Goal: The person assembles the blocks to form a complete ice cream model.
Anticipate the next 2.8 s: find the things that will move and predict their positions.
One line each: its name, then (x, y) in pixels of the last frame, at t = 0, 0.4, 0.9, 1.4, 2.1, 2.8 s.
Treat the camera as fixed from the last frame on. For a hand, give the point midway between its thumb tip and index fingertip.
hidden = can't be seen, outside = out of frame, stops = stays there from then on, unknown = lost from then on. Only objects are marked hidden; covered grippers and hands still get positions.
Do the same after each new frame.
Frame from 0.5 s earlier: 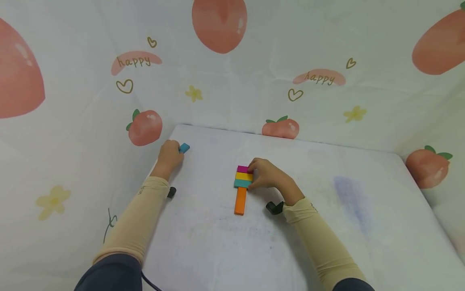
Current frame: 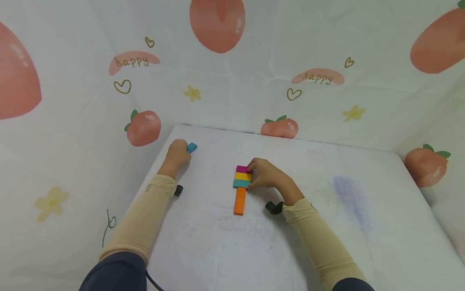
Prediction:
blue rectangular block: (191, 148) (205, 148) (223, 151) (238, 157) (245, 161) (245, 164)
left hand: (182, 154) (197, 154) (215, 156) (231, 159) (237, 163) (238, 165)

